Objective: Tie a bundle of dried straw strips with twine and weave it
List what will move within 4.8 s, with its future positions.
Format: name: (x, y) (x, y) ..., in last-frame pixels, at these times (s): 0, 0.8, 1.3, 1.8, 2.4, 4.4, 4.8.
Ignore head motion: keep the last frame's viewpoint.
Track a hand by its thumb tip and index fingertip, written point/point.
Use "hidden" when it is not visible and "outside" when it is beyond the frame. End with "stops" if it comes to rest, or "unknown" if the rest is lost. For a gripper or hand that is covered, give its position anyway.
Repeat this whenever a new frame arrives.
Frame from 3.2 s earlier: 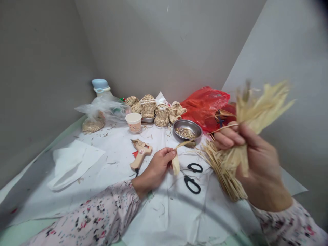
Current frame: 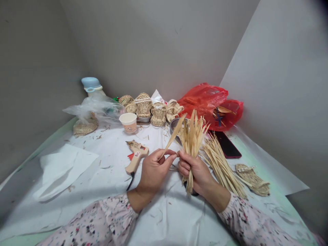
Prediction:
bundle of thin straw strips: (192, 147) (189, 149) (192, 147) (190, 148) (187, 148) hidden (200, 138)
single pale husk strip: (170, 142) (175, 152) (176, 156) (177, 159) (176, 162) (177, 163) (172, 152)
left hand: (176, 155)/(175, 156) (181, 172)/(183, 158) (178, 157)/(177, 161) (179, 158)/(178, 162) (178, 159)/(178, 163) (177, 155)/(176, 162) (173, 152)/(172, 157)
right hand: (180, 151)/(181, 158) (174, 157)/(175, 161) (179, 153)/(185, 161) (178, 154)/(184, 165) (178, 155)/(183, 167) unknown

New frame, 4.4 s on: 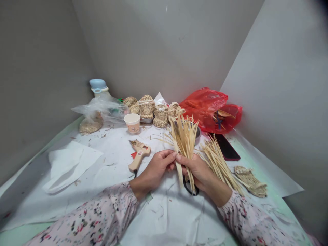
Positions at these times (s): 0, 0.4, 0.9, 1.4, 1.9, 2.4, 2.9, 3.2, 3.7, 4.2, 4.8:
bundle of thin straw strips: hidden (201, 138) (301, 139) (184, 148) (203, 142) (194, 150) (183, 152) (168, 149) (171, 145) (175, 143) (205, 128)
single pale husk strip: (178, 161) (174, 150) (173, 161) hidden hidden hidden hidden hidden hidden hidden hidden
left hand: (179, 154)/(177, 161) (175, 151)/(173, 155) (174, 150)/(173, 156) (178, 154)/(177, 156) (196, 181)/(191, 145) (206, 178)/(204, 168) (198, 171)/(197, 172) (180, 145)/(184, 157) (153, 110)/(154, 119) (188, 150)/(189, 152) (192, 155)/(194, 151)

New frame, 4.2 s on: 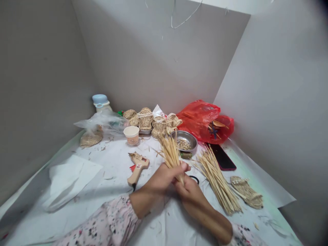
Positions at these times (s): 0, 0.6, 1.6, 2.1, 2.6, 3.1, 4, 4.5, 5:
bundle of thin straw strips: (172, 156) (199, 142) (170, 162) (175, 167) (178, 168) (180, 167) (128, 127) hidden hidden
bundle of thin straw strips: (219, 180) (219, 180) (220, 169) (197, 171) hidden hidden hidden hidden hidden
small olive twine spool: (186, 156) (186, 156) (186, 156) hidden hidden hidden (186, 155) (161, 145) (161, 140)
left hand: (185, 164)/(186, 165) (187, 170)/(190, 165) (183, 166)/(181, 172) (189, 168)/(192, 169) (196, 176)/(195, 171) (196, 173)/(187, 173) (150, 137)/(147, 144) unknown
right hand: (173, 176)/(169, 179) (192, 166)/(194, 168) (221, 179)/(217, 168) (193, 171)/(190, 168) (183, 171)/(183, 173) (182, 152)/(180, 147) (189, 157)/(190, 157) (164, 149)/(168, 147) (165, 142)/(167, 138)

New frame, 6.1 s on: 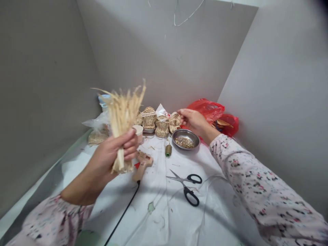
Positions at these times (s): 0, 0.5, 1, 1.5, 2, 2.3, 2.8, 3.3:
bundle of thin straw strips: (122, 128) (144, 133) (210, 145) (202, 147) (227, 163) (228, 159) (219, 168) (217, 171)
left hand: (136, 132)/(133, 136) (158, 136)/(152, 141) (213, 174)/(217, 171) (203, 174)/(203, 176) (194, 169)/(190, 167) (187, 166)/(185, 166) (187, 171)/(185, 172) (186, 171)/(185, 173)
right hand: (179, 112)/(177, 115) (156, 132)/(153, 121) (190, 164)/(186, 154) (188, 166)/(186, 162) (213, 169)/(211, 168) (221, 168)/(221, 169) (218, 173)/(222, 170) (220, 172)/(226, 175)

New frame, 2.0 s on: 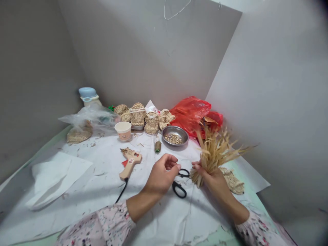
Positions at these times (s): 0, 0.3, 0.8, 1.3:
bundle of thin straw strips: (211, 157) (212, 154) (205, 163) (203, 165)
left hand: (181, 165)/(178, 163) (174, 162)/(173, 163) (174, 167)/(173, 168) (174, 167)/(173, 169)
right hand: (199, 163)/(197, 163) (206, 162)/(206, 163) (204, 168)/(207, 165) (205, 166)/(210, 169)

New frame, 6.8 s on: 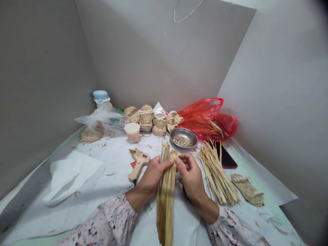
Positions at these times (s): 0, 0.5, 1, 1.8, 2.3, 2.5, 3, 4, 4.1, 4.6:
bunch of long wide husks: (167, 191) (171, 197) (171, 168) (152, 145) (154, 179) (154, 181) (153, 183) (149, 185) stops
left hand: (175, 159)/(175, 158) (178, 162)/(179, 164) (153, 145)/(155, 144) (139, 133)/(137, 136) (160, 142)/(159, 144) (167, 148)/(165, 153) (169, 150)/(168, 152) (169, 151)/(168, 153) (168, 151)/(168, 153) (167, 150)/(165, 157)
right hand: (177, 159)/(179, 159) (179, 159)/(174, 162) (185, 153)/(180, 158) unknown

